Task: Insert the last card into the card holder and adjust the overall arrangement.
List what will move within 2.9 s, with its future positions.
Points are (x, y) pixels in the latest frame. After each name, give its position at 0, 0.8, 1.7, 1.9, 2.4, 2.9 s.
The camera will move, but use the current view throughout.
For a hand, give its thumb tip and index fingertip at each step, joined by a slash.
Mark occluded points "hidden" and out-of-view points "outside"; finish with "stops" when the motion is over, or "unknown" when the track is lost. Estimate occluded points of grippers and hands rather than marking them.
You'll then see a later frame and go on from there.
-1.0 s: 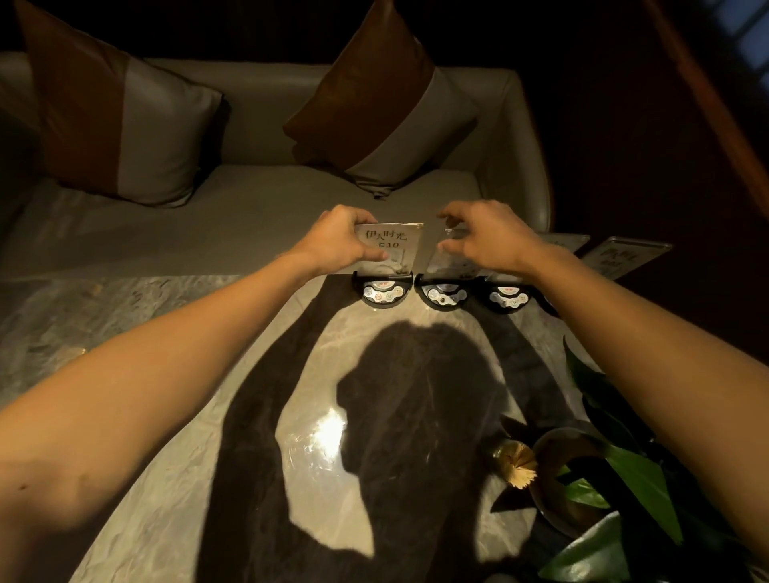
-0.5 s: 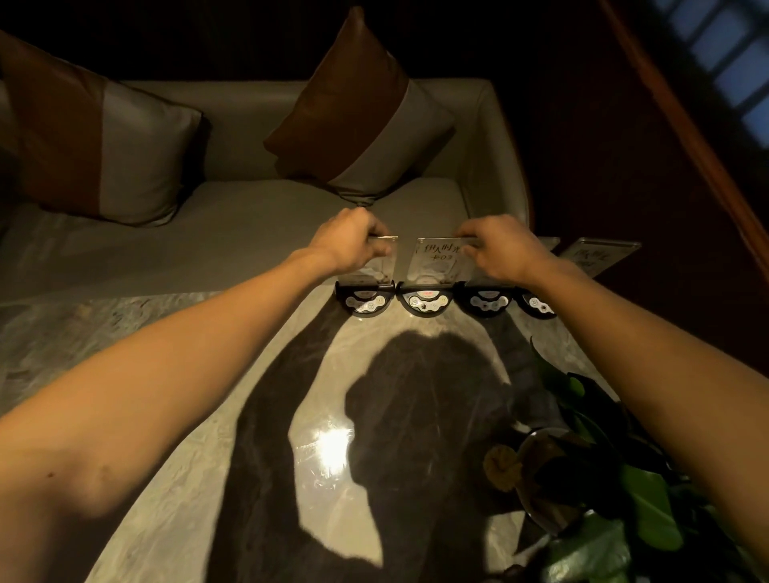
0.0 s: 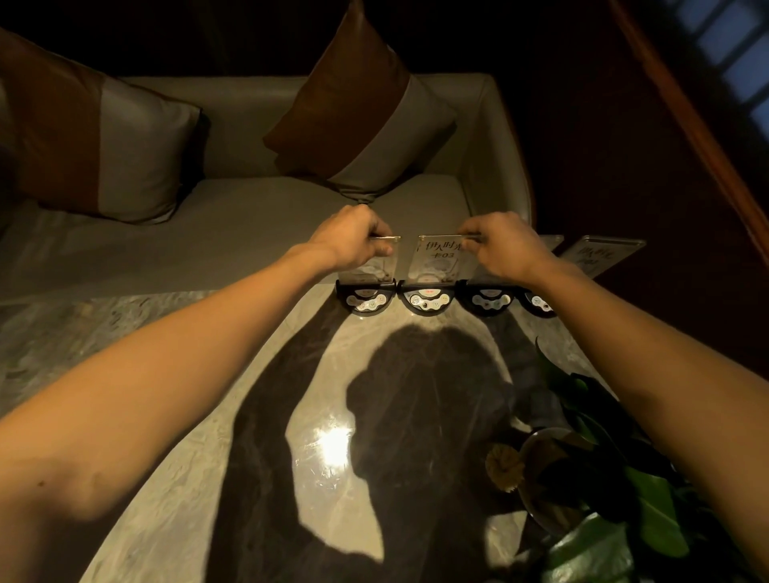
clear card holder with black base: (496, 282) (496, 282) (517, 272) stops
clear card holder with black base: (584, 266) (584, 266) (611, 275) stops
left hand: (390, 250)/(390, 249) (430, 260)/(420, 217) (520, 243)/(521, 237) stops
right hand: (466, 241)/(457, 235) (534, 225)/(534, 195) (627, 254)/(612, 245) stops

